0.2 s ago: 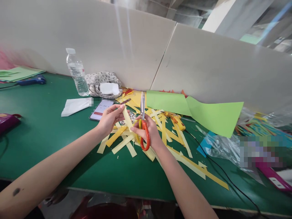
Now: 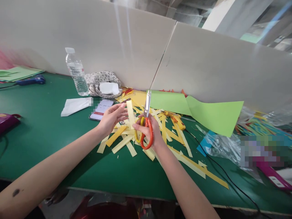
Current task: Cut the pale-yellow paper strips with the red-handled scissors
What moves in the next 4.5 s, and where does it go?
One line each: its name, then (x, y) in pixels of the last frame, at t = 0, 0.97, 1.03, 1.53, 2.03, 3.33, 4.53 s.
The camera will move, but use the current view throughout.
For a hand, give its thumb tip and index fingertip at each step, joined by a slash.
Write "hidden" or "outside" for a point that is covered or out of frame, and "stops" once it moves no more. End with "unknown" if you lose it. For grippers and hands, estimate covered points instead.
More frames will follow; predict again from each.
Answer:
red-handled scissors: (146, 119) (152, 118) (152, 118) (152, 118) (151, 119) (144, 120) (155, 117)
pale-yellow paper strip: (130, 114) (139, 111) (139, 111) (139, 111) (135, 112) (128, 117) (136, 131)
left hand: (126, 106)/(128, 106) (134, 120)/(134, 114) (133, 118)/(134, 114) (133, 120)/(134, 115) (133, 117)/(134, 115) (124, 104)/(124, 107) (134, 123)/(137, 120)
right hand: (134, 124)/(140, 117) (139, 120)/(145, 113) (139, 120)/(145, 113) (140, 120)/(145, 113) (137, 121)/(143, 115) (133, 127)/(137, 120) (142, 117)/(148, 113)

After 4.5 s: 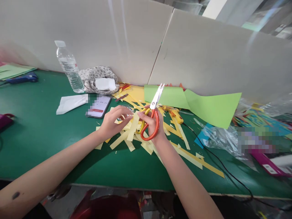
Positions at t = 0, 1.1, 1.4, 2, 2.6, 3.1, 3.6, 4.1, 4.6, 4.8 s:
red-handled scissors: (152, 112) (153, 111) (156, 111) (151, 112) (150, 113) (137, 116) stops
pale-yellow paper strip: (134, 127) (135, 126) (137, 124) (135, 128) (133, 125) (128, 115) stops
left hand: (131, 119)/(134, 115) (137, 126)/(136, 124) (137, 135)/(137, 133) (137, 122)/(135, 123) (134, 117)/(132, 118) (127, 107)/(127, 108) stops
right hand: (139, 112)/(145, 108) (140, 112)/(147, 107) (142, 111)/(149, 107) (138, 114)/(144, 109) (137, 115)/(143, 109) (128, 120)/(136, 110) (126, 122)/(134, 113) (125, 123)/(133, 114) (125, 124)/(133, 117) (125, 124)/(133, 117)

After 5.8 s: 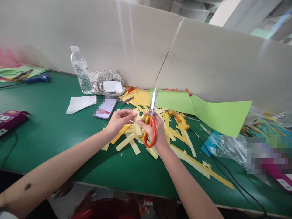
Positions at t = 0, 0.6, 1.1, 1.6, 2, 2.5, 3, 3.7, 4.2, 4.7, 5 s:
red-handled scissors: (151, 118) (151, 118) (157, 116) (158, 116) (158, 116) (158, 116) (152, 118) (142, 121) stops
pale-yellow paper strip: (137, 122) (136, 121) (141, 115) (142, 114) (143, 115) (143, 116) (133, 106) stops
left hand: (137, 114)/(136, 115) (135, 112)/(134, 113) (141, 123)/(139, 122) (144, 126)/(141, 126) (143, 128)/(142, 126) (142, 123)/(140, 123) (135, 111)/(134, 112) (133, 110)/(132, 110) (134, 111)/(133, 112) stops
right hand: (139, 121)/(144, 116) (138, 122)/(144, 115) (144, 119)/(150, 112) (145, 118)/(151, 111) (145, 117)/(152, 111) (144, 118)/(151, 111) (139, 119)/(148, 109) (131, 128)/(138, 116) (131, 128)/(139, 120) stops

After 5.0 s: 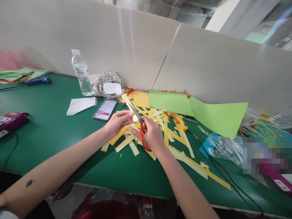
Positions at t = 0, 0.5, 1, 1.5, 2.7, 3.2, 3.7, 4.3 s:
red-handled scissors: (141, 121) (141, 122) (141, 121) (150, 119) (154, 120) (153, 119) (152, 119) (142, 121)
pale-yellow paper strip: (130, 108) (130, 108) (130, 108) (133, 110) (140, 110) (139, 110) (135, 108) (126, 101)
left hand: (133, 113)/(133, 114) (133, 113)/(133, 114) (133, 113)/(133, 114) (135, 116)/(134, 117) (138, 122)/(137, 119) (139, 123)/(138, 120) (136, 121)/(135, 115) (131, 112)/(129, 108)
right hand: (131, 129)/(139, 122) (132, 129)/(139, 122) (132, 129)/(139, 122) (138, 121)/(144, 121) (141, 121)/(147, 117) (141, 121)/(147, 117) (139, 122)/(145, 117) (132, 125)/(140, 115)

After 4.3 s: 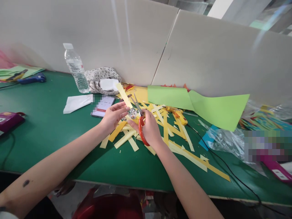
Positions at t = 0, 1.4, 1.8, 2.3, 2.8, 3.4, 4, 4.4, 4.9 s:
pale-yellow paper strip: (124, 96) (122, 96) (122, 96) (123, 96) (122, 97) (122, 98) (125, 100) (127, 102) (128, 101)
left hand: (129, 108)/(127, 103) (129, 107)/(127, 106) (130, 107)/(127, 105) (130, 108)/(128, 105) (128, 104)/(127, 106) (128, 104)/(127, 107) (131, 106)/(130, 109) (132, 108)/(131, 110) (128, 104)/(128, 104)
right hand: (131, 121)/(139, 111) (129, 123)/(137, 117) stops

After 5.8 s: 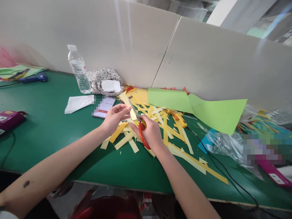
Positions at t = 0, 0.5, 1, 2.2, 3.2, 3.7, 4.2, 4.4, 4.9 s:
red-handled scissors: (139, 120) (139, 120) (139, 120) (141, 119) (142, 119) (146, 117) (150, 116) (148, 117) (151, 117)
pale-yellow paper strip: (129, 106) (130, 108) (130, 109) (135, 116) (136, 117) (132, 111) (138, 111) (135, 109) (137, 112)
left hand: (131, 108)/(129, 109) (132, 110)/(131, 111) (133, 110)/(131, 111) (137, 118)/(135, 118) (138, 118)/(136, 119) (134, 113)/(132, 114) (132, 111)/(134, 114) (136, 116)/(136, 117) (138, 118)/(137, 121)
right hand: (132, 124)/(137, 120) (132, 124)/(137, 120) (132, 124)/(137, 120) (134, 125)/(139, 117) (136, 123)/(139, 118) (136, 122)/(140, 116) (138, 120)/(143, 115) (136, 121)/(141, 115) (140, 119)/(145, 114)

